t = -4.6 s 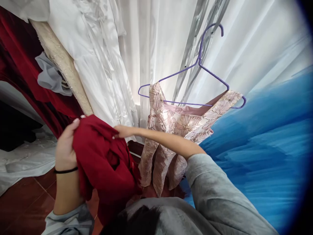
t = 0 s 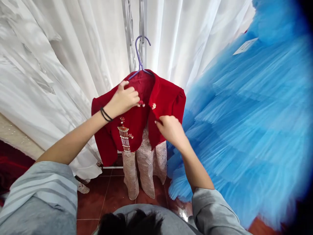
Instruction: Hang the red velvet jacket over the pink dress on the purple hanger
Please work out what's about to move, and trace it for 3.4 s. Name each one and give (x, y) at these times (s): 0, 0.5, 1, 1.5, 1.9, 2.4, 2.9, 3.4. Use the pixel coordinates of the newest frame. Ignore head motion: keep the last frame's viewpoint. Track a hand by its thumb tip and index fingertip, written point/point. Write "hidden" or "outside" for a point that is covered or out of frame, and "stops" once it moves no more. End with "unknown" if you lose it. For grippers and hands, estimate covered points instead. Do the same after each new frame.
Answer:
red velvet jacket: (139, 119) (148, 116) (146, 115) (140, 119) (138, 118) (136, 119) (140, 120) (142, 116)
left hand: (138, 103)/(139, 105) (143, 104)/(145, 101) (136, 113)/(135, 116) (124, 100)/(127, 94) (124, 77)/(126, 81) (138, 99)/(142, 99) (141, 103)/(142, 95) (128, 105)/(128, 110)

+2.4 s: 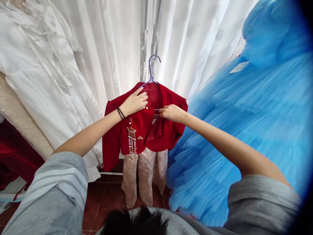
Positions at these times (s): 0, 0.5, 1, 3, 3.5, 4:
pink brocade dress: (145, 171) (145, 171) (145, 171) (145, 171) (144, 148) (150, 142)
left hand: (147, 105)/(150, 105) (149, 108)/(150, 102) (138, 109)/(137, 114) unknown
right hand: (162, 113)/(159, 116) (149, 105)/(148, 103) (167, 142)/(168, 143) unknown

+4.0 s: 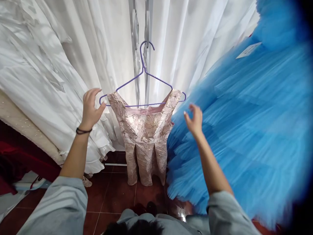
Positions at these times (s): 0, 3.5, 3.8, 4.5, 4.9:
pink brocade dress: (146, 137) (137, 160) (136, 146) (146, 141) (151, 133)
left hand: (107, 102)/(103, 91) (101, 146)/(99, 147) (94, 109)/(90, 104) (111, 100)/(108, 101) (114, 98)/(109, 100)
right hand: (182, 105)/(186, 96) (168, 137)/(168, 132) (176, 117)/(173, 116) (184, 106)/(185, 102) (177, 89)/(180, 91)

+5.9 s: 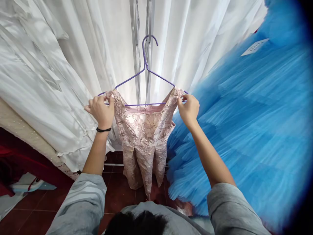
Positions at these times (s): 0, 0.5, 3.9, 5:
red velvet jacket: hidden hidden (158, 168) (129, 181)
right hand: (179, 96)/(179, 97) (181, 101)/(181, 101) (190, 157)/(192, 158) (132, 148)/(126, 150)

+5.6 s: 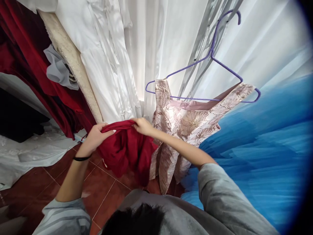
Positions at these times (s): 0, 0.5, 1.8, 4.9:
red velvet jacket: (125, 149) (130, 91) (171, 110) (169, 118)
left hand: (116, 132)/(114, 131) (118, 64)/(113, 69) (158, 99)/(156, 97) (176, 81)/(169, 86)
right hand: (133, 126)/(128, 124) (142, 50)/(149, 54) (187, 57)/(189, 62) unknown

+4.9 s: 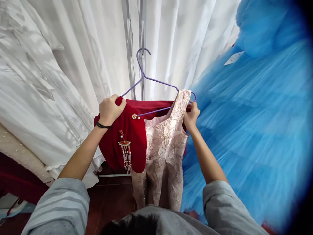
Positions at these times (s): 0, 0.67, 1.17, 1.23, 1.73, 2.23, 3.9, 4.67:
red velvet jacket: (128, 134) (136, 125) (142, 117) (139, 119) (143, 119) (145, 123) (144, 121) (141, 123)
purple hanger: (143, 82) (142, 82) (141, 78) stops
left hand: (122, 99)/(118, 104) (120, 101)/(116, 103) (119, 101)/(117, 103) (120, 101)/(116, 103) (130, 101)/(126, 96) (148, 98)/(146, 103) (138, 89)/(133, 87) (123, 95)/(120, 94)

